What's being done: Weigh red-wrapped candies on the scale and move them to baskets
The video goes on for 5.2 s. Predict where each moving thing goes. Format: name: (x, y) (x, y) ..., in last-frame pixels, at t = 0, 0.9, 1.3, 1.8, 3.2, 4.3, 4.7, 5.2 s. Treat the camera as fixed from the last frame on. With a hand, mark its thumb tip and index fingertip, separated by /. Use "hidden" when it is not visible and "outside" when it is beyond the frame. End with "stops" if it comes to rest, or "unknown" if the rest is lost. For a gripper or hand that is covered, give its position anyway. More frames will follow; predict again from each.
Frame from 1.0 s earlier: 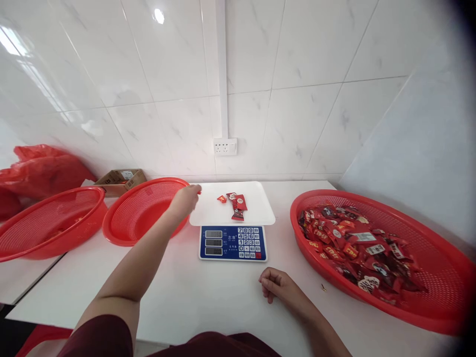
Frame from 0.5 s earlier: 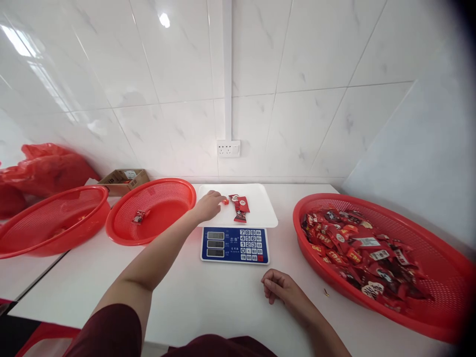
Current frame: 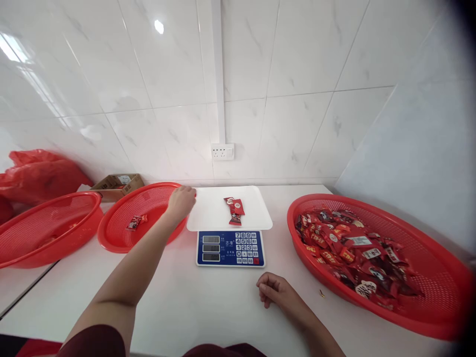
small orange-red candy: (198, 210) (161, 220) stops
red candy with white logo: (229, 201) (223, 194) (176, 210) stops
larger red candy packet: (237, 207) (237, 207) (237, 207) (229, 192) hidden hidden hidden hidden
handful of red-wrapped candies: hidden hidden hidden hidden hidden hidden (333, 218) (346, 217)
left hand: (191, 197)/(196, 198) (212, 194)/(220, 194) (205, 201)/(217, 195) (225, 199)/(232, 191) (209, 232)/(208, 223) (249, 292)/(257, 296) stops
right hand: (258, 283)/(259, 290) (261, 280)/(259, 284) (260, 280)/(257, 282) (262, 280)/(259, 280) (284, 267)/(279, 263) (312, 247)/(299, 231) (328, 227)/(323, 208) (335, 218)/(338, 203)

